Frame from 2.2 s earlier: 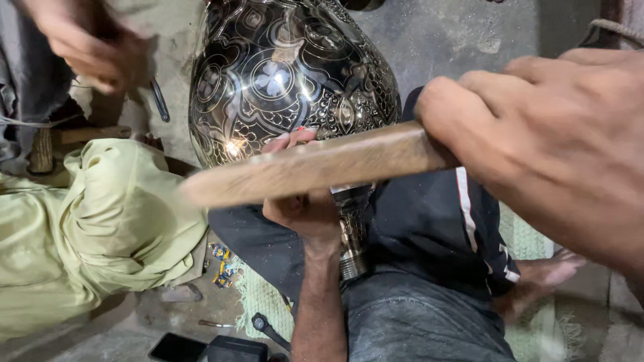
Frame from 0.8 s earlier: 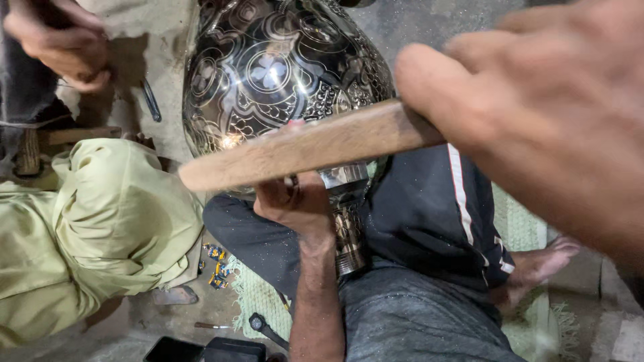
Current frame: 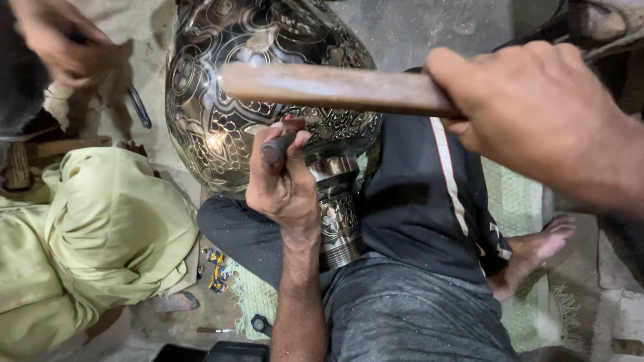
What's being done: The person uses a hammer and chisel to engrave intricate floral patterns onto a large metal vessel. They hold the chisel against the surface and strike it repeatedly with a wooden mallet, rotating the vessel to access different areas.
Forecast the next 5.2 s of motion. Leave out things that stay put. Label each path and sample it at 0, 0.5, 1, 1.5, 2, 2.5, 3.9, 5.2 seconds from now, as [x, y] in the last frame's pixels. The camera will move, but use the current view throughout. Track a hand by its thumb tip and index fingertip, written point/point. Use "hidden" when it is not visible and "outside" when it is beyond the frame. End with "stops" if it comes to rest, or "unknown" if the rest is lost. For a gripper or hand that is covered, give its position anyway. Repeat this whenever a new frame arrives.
wooden mallet stick: [340, 88] [266, 177] [295, 154] [304, 146] [286, 132] [360, 71] [424, 90] [331, 128]
dark metal chisel: [279, 147] hidden hidden hidden [281, 167] [178, 167] [298, 129] hidden
left hand: [295, 140]/[278, 127] [302, 144]/[282, 135] [305, 147]/[286, 132] [299, 150]/[280, 141] [287, 145]/[272, 135] [223, 155]/[201, 152] [307, 137]/[291, 115] [284, 146]/[284, 150]
right hand: [453, 122]/[461, 83] [406, 124]/[417, 115] [408, 102]/[419, 100] [412, 96]/[413, 88] [427, 101]/[436, 90] [426, 130]/[444, 105] [457, 159]/[471, 121] [441, 168]/[449, 144]

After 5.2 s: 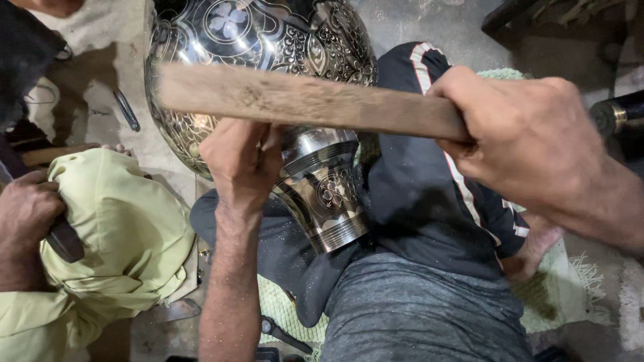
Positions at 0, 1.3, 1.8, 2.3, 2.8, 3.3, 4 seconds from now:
wooden mallet stick: [317, 102] [343, 75] [281, 145] [289, 180] [315, 145] [341, 119] [354, 44]
dark metal chisel: hidden [260, 116] [268, 130] [276, 142] hidden hidden [290, 125]
left hand: [270, 128]/[270, 132] [284, 106]/[267, 88] [289, 151]/[278, 131] [301, 134]/[289, 126] [296, 133]/[280, 119] [296, 134]/[284, 130] [293, 119]/[282, 108]
right hand: [438, 135]/[444, 106] [445, 117]/[464, 90] [434, 101]/[431, 96] [422, 110]/[433, 110] [438, 100]/[450, 100] [446, 113]/[457, 91] [435, 87]/[437, 48]

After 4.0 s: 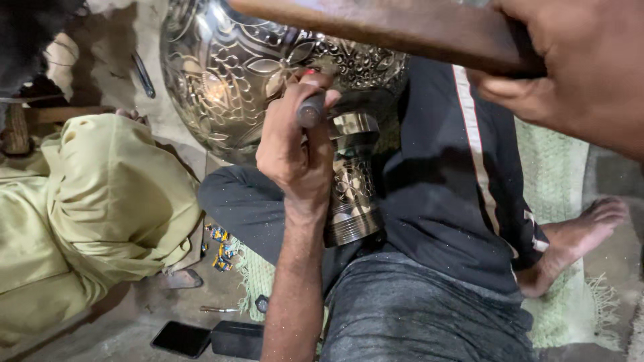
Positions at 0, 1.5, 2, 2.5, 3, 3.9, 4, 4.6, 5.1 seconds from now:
wooden mallet stick: [392, 22] [389, 125] [375, 109] [463, 82] [435, 113] [571, 84] [564, 100] [503, 96] [501, 99]
dark metal chisel: [312, 107] hidden hidden [309, 55] [375, 101] [383, 93] [380, 92] [379, 92] [373, 95]
large engraved metal vase: [285, 60] [285, 60] [285, 60] [269, 51] [275, 48] stops
left hand: [316, 100]/[307, 87] [336, 103]/[328, 89] [315, 108]/[293, 84] [307, 81]/[327, 39] [342, 107]/[369, 92] [347, 98]/[381, 65] [348, 103]/[378, 67] [349, 102]/[378, 70] [337, 98]/[376, 76]
right hand: [476, 80]/[487, 35] [519, 117]/[527, 89] [510, 107]/[526, 87] [450, 169]/[463, 142] [432, 180]/[439, 157] [454, 153]/[473, 144] [449, 162]/[468, 156] [465, 160]/[471, 152] [467, 162]/[477, 157]

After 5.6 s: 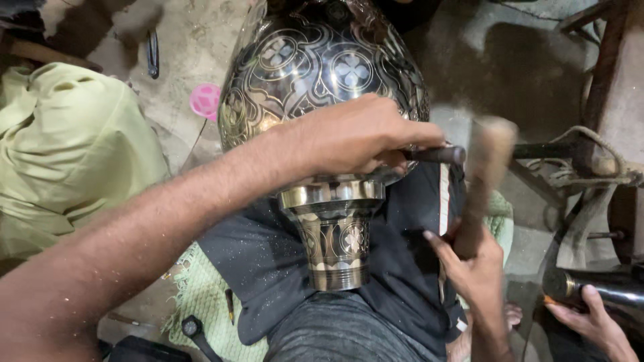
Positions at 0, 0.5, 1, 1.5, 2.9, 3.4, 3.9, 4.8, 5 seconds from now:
wooden mallet stick: [483, 186] [544, 191] [518, 180] [559, 190] [512, 181] [469, 158] [484, 131] [433, 130] [454, 135]
dark metal chisel: [435, 155] [435, 162] [432, 162] [434, 164] [419, 134] [358, 133] [368, 134] [363, 143] [363, 152]
left hand: [409, 162]/[444, 151] [406, 153]/[436, 150] [405, 154]/[435, 149] [401, 156]/[439, 151] [390, 144]/[424, 141] [345, 152]/[360, 121] [347, 149]/[357, 121] [344, 155]/[354, 132] [343, 157]/[352, 133]
right hand: [434, 235]/[452, 231] [468, 213]/[482, 212] [460, 217]/[474, 221] [473, 201]/[494, 205] [453, 215]/[466, 218] [430, 233]/[445, 211] [469, 204]/[505, 175] [457, 206]/[474, 169] [463, 208]/[496, 181]

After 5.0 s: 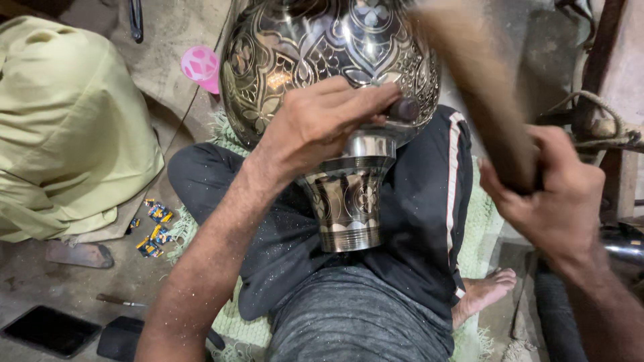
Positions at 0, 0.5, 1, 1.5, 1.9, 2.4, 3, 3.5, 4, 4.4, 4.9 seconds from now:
wooden mallet stick: [483, 96] [451, 114] [505, 134] [507, 133] [442, 115] [502, 129] [473, 120] [487, 144] [534, 121] [469, 121] [451, 135]
dark metal chisel: [401, 109] [404, 111] [407, 113] [406, 115] [404, 121] [409, 125] [414, 127] [407, 132] [409, 120] [406, 124] [399, 81]
left hand: [376, 117]/[394, 87] [373, 122]/[394, 88] [378, 123]/[399, 93] [375, 120]/[400, 98] [375, 124]/[403, 109] [379, 125]/[410, 104] [377, 118]/[413, 104] [376, 131]/[410, 111] [377, 125]/[407, 105] [367, 119]/[407, 112] [373, 94]/[409, 68]
right hand: [489, 168]/[525, 139] [486, 178]/[507, 153] [485, 169]/[511, 148] [493, 169]/[514, 147] [472, 173]/[489, 157] [471, 168]/[490, 174] [472, 168]/[488, 159] [469, 169]/[483, 152] [476, 156]/[496, 158] [462, 169]/[478, 159] [440, 202]/[452, 189]

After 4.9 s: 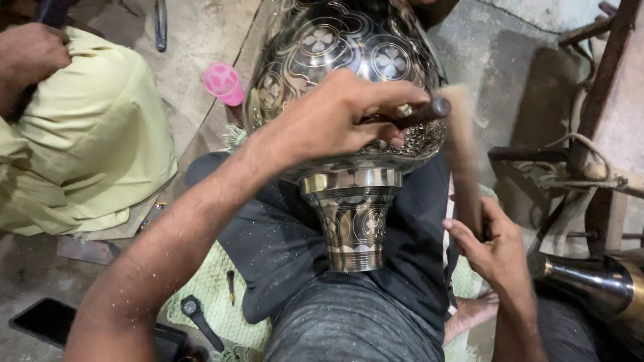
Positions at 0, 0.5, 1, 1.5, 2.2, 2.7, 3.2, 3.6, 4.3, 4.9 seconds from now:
wooden mallet stick: [463, 161] [453, 165] [562, 160] [512, 152] [464, 178] [580, 215] [466, 173] [579, 195] [464, 165] [458, 155]
dark metal chisel: [421, 114] [432, 147] [433, 143] [431, 150] [420, 158] [427, 164] [420, 155] [436, 145] [428, 154] [411, 131]
left hand: [394, 122]/[432, 103] [396, 141]/[437, 134] [390, 138]/[442, 127] [391, 138]/[445, 132] [391, 146]/[440, 145] [394, 152]/[438, 149] [400, 146]/[437, 150] [397, 133]/[448, 132] [394, 147]/[438, 143] [384, 136]/[415, 118]
right hand: [448, 225]/[459, 213] [460, 219]/[473, 200] [475, 202]/[489, 202] [474, 203]/[493, 203] [459, 213]/[476, 198] [480, 201]/[506, 198] [469, 210]/[483, 196] [497, 199]/[521, 195] [444, 222]/[462, 213] [460, 212]/[479, 202]

